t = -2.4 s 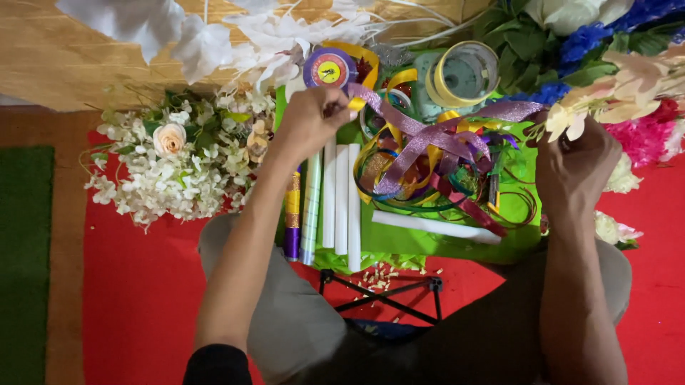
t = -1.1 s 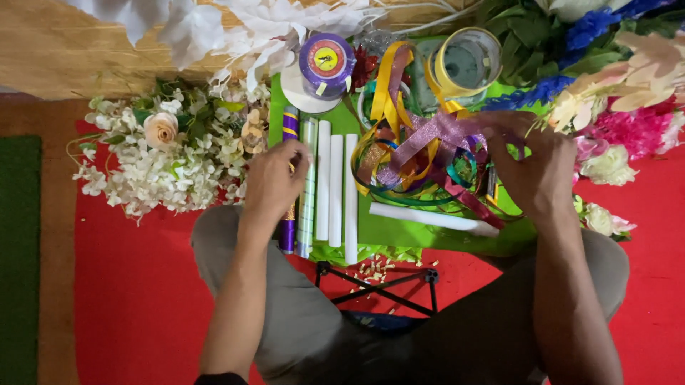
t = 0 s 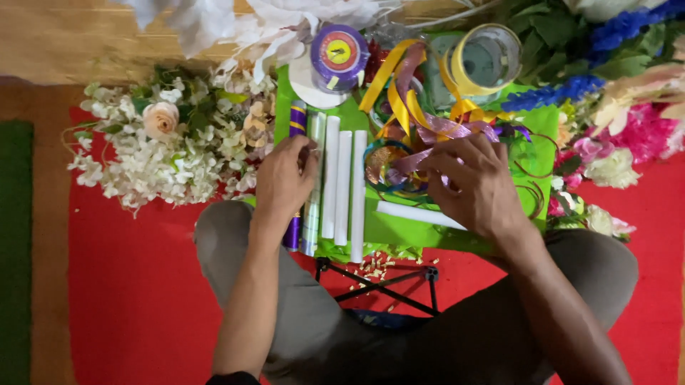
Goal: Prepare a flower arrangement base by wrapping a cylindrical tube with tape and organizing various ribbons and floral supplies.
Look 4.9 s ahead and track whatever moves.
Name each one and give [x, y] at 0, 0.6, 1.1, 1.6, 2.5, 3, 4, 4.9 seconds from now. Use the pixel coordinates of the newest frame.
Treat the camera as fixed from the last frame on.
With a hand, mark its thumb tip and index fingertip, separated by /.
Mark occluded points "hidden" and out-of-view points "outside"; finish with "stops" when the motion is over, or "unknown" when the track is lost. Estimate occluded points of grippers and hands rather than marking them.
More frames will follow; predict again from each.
yellow masking tape roll: [484, 60] [484, 60] [484, 60] [484, 60] [484, 60] [484, 60] [484, 60] [469, 53]
long white paper tube: [359, 196] [359, 196] [359, 196] [358, 197] [315, 160] [357, 180] [393, 166] [405, 169]
white paper tube: [433, 217] [433, 217] [433, 217] [433, 217] [433, 217] [433, 217] [432, 209] [471, 236]
left hand: [314, 158]/[314, 151] [314, 152]/[312, 150] [328, 160]/[325, 153] [331, 158]/[329, 154] [315, 137]/[320, 139] [353, 158]/[345, 158] [391, 217]/[385, 198] [397, 215]/[389, 192]
right hand: [431, 170]/[425, 171] [396, 220]/[387, 211] [357, 243]/[346, 227] [356, 271]/[347, 240] [402, 226]/[393, 207] [424, 225]/[424, 206] [425, 218]/[425, 205] [470, 95]/[459, 91]

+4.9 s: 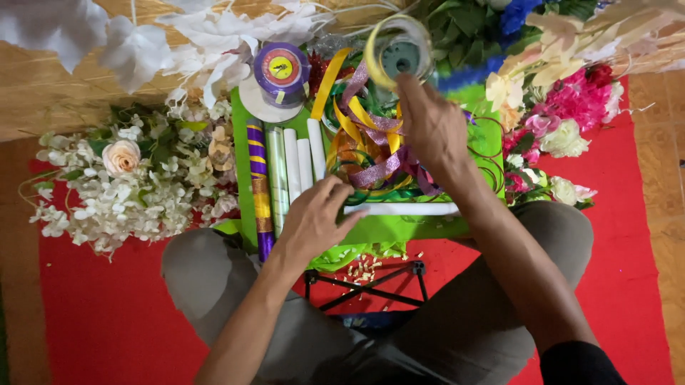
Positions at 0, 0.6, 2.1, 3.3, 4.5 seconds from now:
yellow masking tape roll: [398, 51] [354, 168] [345, 171] stops
left hand: [363, 213]/[352, 192] [361, 197]/[364, 187] [357, 206]/[361, 186] stops
right hand: [406, 89]/[397, 87] [376, 192]/[382, 147] [364, 197]/[364, 183] [368, 199]/[367, 195] [368, 196]/[369, 190]

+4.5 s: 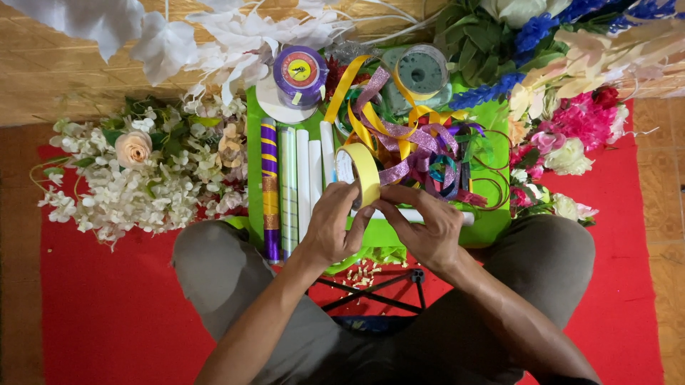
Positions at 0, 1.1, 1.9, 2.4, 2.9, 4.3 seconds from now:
left hand: [370, 208]/[372, 195] [372, 206]/[374, 192] [373, 205]/[375, 193] [377, 206]/[372, 197] [387, 202]/[382, 196] [384, 196]/[394, 169]
right hand: [380, 200]/[382, 195] [381, 200]/[382, 193] [381, 201]/[383, 195] [384, 201]/[383, 196] [380, 203]/[392, 166] [382, 203]/[400, 162]

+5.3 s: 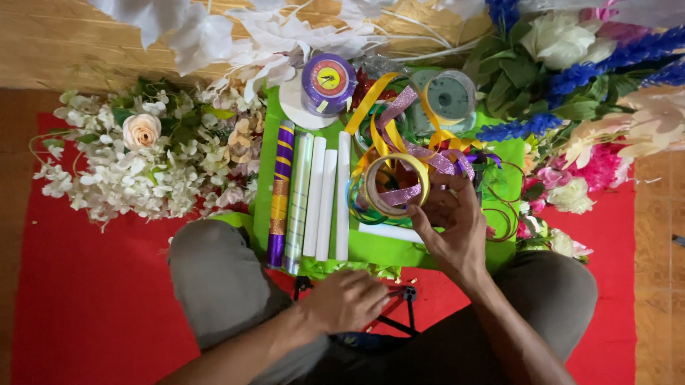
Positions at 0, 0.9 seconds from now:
yellow masking tape roll: [396, 185] [382, 178]
left hand: [387, 296]/[380, 299] [392, 207]/[400, 195]
right hand: [409, 209]/[430, 180] [411, 205]/[412, 192]

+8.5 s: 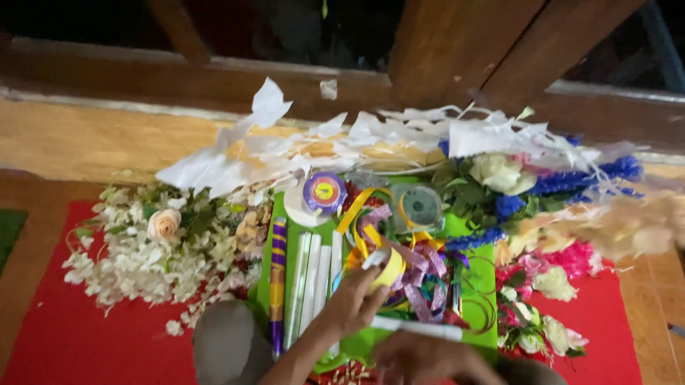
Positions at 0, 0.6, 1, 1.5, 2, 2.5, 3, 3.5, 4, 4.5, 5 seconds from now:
yellow masking tape roll: [383, 267] [386, 253] [389, 245] [404, 222] [383, 233] [382, 233] [384, 233] [379, 230] [377, 230] [381, 235] [390, 238]
left hand: [386, 288]/[386, 292] [389, 276]/[396, 272] [391, 272]/[392, 275] [339, 238]/[340, 228] [392, 260]/[393, 253] [398, 261]/[393, 255] [398, 261]/[395, 260] [390, 258]/[388, 254] [388, 259]/[391, 249] [390, 261]/[392, 249] [401, 268]/[400, 260]
right hand: outside/[376, 378] [401, 263]/[402, 234] [406, 265]/[402, 232] [414, 254]/[420, 224] [396, 258]/[396, 235] [395, 254]/[397, 247] [398, 253]/[402, 250] [413, 245]/[412, 241] [463, 282]/[476, 262] [437, 262]/[436, 239] [402, 261]/[401, 250]

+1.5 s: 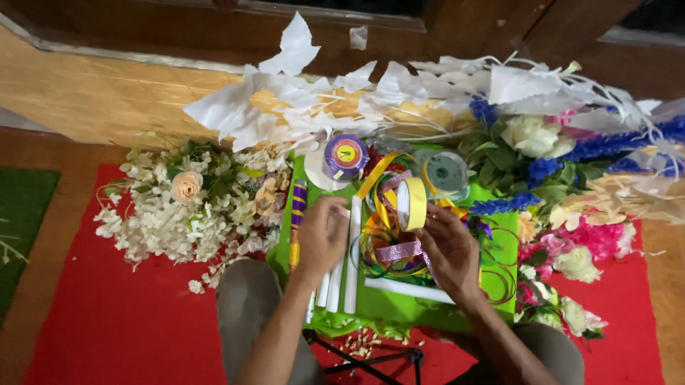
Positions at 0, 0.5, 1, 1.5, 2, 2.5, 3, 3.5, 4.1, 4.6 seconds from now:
yellow masking tape roll: [412, 203] [391, 213] [391, 212] [392, 213] [387, 210] [385, 210] [388, 214] [396, 218] [406, 211] [396, 210]
left hand: [345, 214]/[347, 204] [397, 240]/[398, 233] [403, 241]/[398, 235] [403, 241]/[399, 240] [396, 237]/[394, 233] [394, 239]/[397, 230] [395, 240]/[397, 229] [404, 248]/[403, 240] [335, 221]/[331, 223] [395, 244]/[386, 229]
right hand: [419, 235]/[428, 207] [403, 238]/[405, 216] [403, 234]/[407, 228] [406, 234]/[410, 231] [419, 227]/[419, 223] [459, 266]/[475, 248] [440, 245]/[441, 223] [407, 241]/[408, 230] [416, 236]/[427, 218] [408, 236]/[414, 219]

